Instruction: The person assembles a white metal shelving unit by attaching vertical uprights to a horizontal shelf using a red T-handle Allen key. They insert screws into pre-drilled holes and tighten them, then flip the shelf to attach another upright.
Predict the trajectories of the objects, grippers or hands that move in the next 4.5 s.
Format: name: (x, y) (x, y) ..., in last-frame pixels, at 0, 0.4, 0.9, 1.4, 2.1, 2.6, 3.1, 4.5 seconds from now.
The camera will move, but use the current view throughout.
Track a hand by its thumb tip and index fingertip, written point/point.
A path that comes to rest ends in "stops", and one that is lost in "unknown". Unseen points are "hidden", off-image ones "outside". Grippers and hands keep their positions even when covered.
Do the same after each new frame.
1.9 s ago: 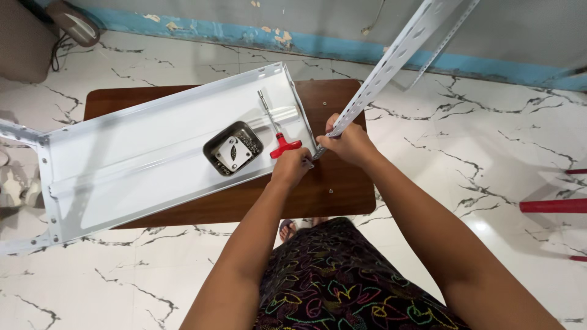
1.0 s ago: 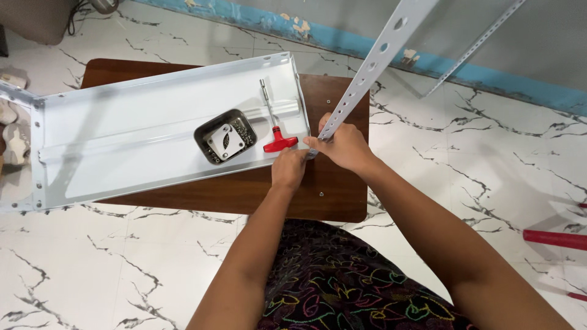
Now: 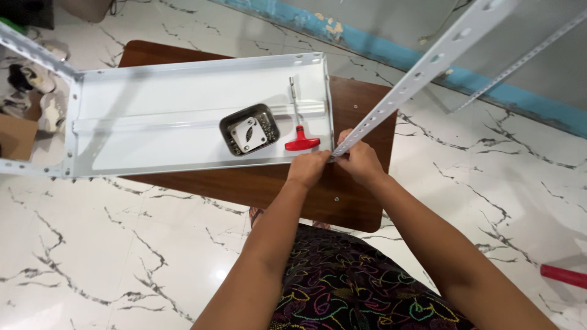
white perforated metal upright: (415, 80) (424, 75) (439, 71) (432, 79) (441, 85) (445, 84) (439, 86) (422, 89)
left hand: (321, 159)/(326, 157) (325, 161)/(326, 157) (265, 138)/(267, 138) (262, 136)/(264, 137) (275, 126)/(276, 124) (323, 158)/(325, 154) (322, 161)/(326, 156) (325, 166)/(327, 162)

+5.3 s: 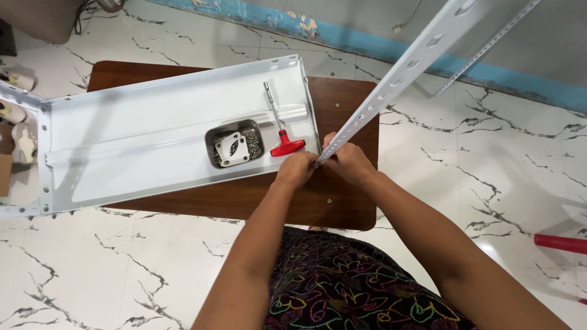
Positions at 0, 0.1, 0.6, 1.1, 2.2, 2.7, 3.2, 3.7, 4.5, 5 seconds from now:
white perforated metal upright: (397, 81) (394, 80) (390, 79) (436, 72) (439, 63) (371, 76) (369, 78) (372, 75) (388, 70) (386, 78)
metal tin of screws and brackets: (234, 144) (234, 144) (234, 144) (234, 144) (266, 162) (360, 166) (350, 150) (357, 141) stops
left hand: (315, 166)/(318, 162) (317, 166)/(318, 164) (315, 163)/(318, 163) (316, 166)/(320, 163) (304, 159)/(305, 156) (305, 161)/(306, 161) (305, 162)/(307, 161) (307, 163)/(309, 161) (307, 163)/(311, 161) (310, 162)/(314, 161)
right hand: (324, 162)/(327, 149) (323, 162)/(327, 149) (329, 159)/(327, 148) (324, 184)/(320, 186) (308, 167)/(303, 157) (390, 180)/(391, 178) (369, 162)/(376, 164) (354, 146)/(350, 145) (333, 146)/(328, 145) (331, 145)/(328, 143)

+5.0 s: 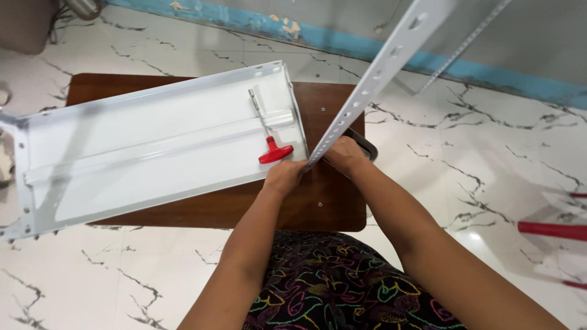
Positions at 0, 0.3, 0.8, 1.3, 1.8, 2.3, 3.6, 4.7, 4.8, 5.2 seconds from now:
white perforated metal upright: (374, 82) (361, 88) (360, 103) (363, 110) (327, 94) (346, 104) (358, 110) (342, 98) (340, 97) (332, 96)
red T-handle wrench: (269, 138) (269, 138) (269, 138) (269, 138) (269, 138) (269, 138) (269, 135) (318, 230) (334, 237) (328, 226)
right hand: (323, 151)/(320, 149) (336, 147)/(334, 141) (328, 191)/(330, 189) (309, 180)/(313, 176) (309, 175)/(312, 173) (309, 175)/(317, 177) (269, 168)/(271, 162) (312, 249)/(328, 244) (325, 254)/(344, 253) (327, 242)/(341, 238)

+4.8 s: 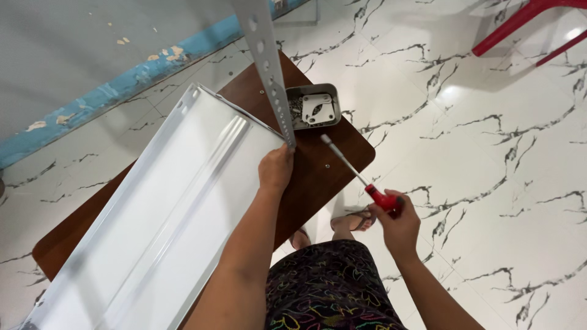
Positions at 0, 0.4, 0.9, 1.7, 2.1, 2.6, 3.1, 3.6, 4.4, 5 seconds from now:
white perforated metal upright: (271, 72) (263, 77) (259, 82) (257, 79) (252, 79) (252, 74) (249, 76) (255, 79) (245, 79) (232, 78)
red T-handle wrench: (367, 187) (353, 182) (347, 177) (341, 180) (343, 178) (343, 182) (343, 180) stops
right hand: (371, 206)/(384, 192) (363, 195)/(371, 182) (360, 186)/(374, 169) (362, 194)/(360, 186) (366, 190)/(365, 179) (368, 185)/(369, 179) (366, 189)/(366, 181) (364, 185)/(360, 187) (366, 185)/(364, 178) (365, 185)/(359, 181)

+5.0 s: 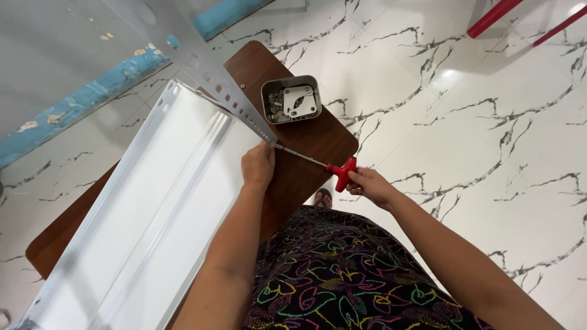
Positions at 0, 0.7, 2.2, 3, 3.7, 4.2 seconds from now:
white perforated metal upright: (207, 71) (204, 68) (241, 61) (230, 39) (215, 22) (238, 28)
red T-handle wrench: (327, 167) (327, 171) (310, 156) (290, 146) stops
left hand: (273, 145)/(270, 143) (273, 144)/(271, 141) (276, 144)/(273, 146) (256, 120)/(254, 117) (277, 108)/(275, 102) (270, 100)/(268, 94)
right hand: (349, 173)/(344, 169) (347, 180)/(340, 182) (330, 145)/(333, 143) (250, 134)/(242, 97) (241, 128)/(235, 95) (243, 127)/(242, 99)

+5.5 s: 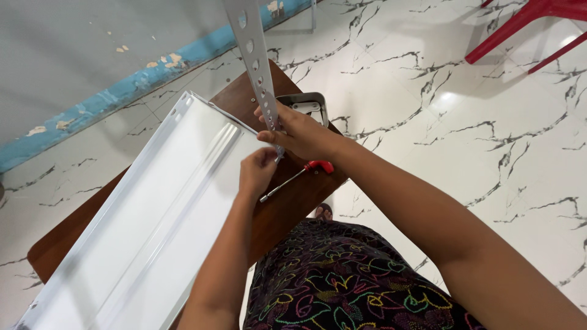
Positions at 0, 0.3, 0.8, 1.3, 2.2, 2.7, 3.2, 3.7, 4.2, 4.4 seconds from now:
white perforated metal upright: (259, 72) (258, 72) (273, 71) (307, 60) (303, 52) (313, 50) (286, 58) (291, 55) (285, 58) (280, 60)
left hand: (274, 158)/(275, 151) (281, 158)/(277, 152) (280, 156)/(276, 147) (283, 155)/(280, 148) stops
right hand: (259, 138)/(258, 107) (260, 138)/(259, 108) (277, 147)/(271, 102) (317, 117)/(312, 116) (285, 119)/(286, 119) (291, 127)/(289, 125) (294, 157)/(295, 154) (292, 157)/(292, 152) (293, 154)/(294, 154) (293, 150)/(294, 153)

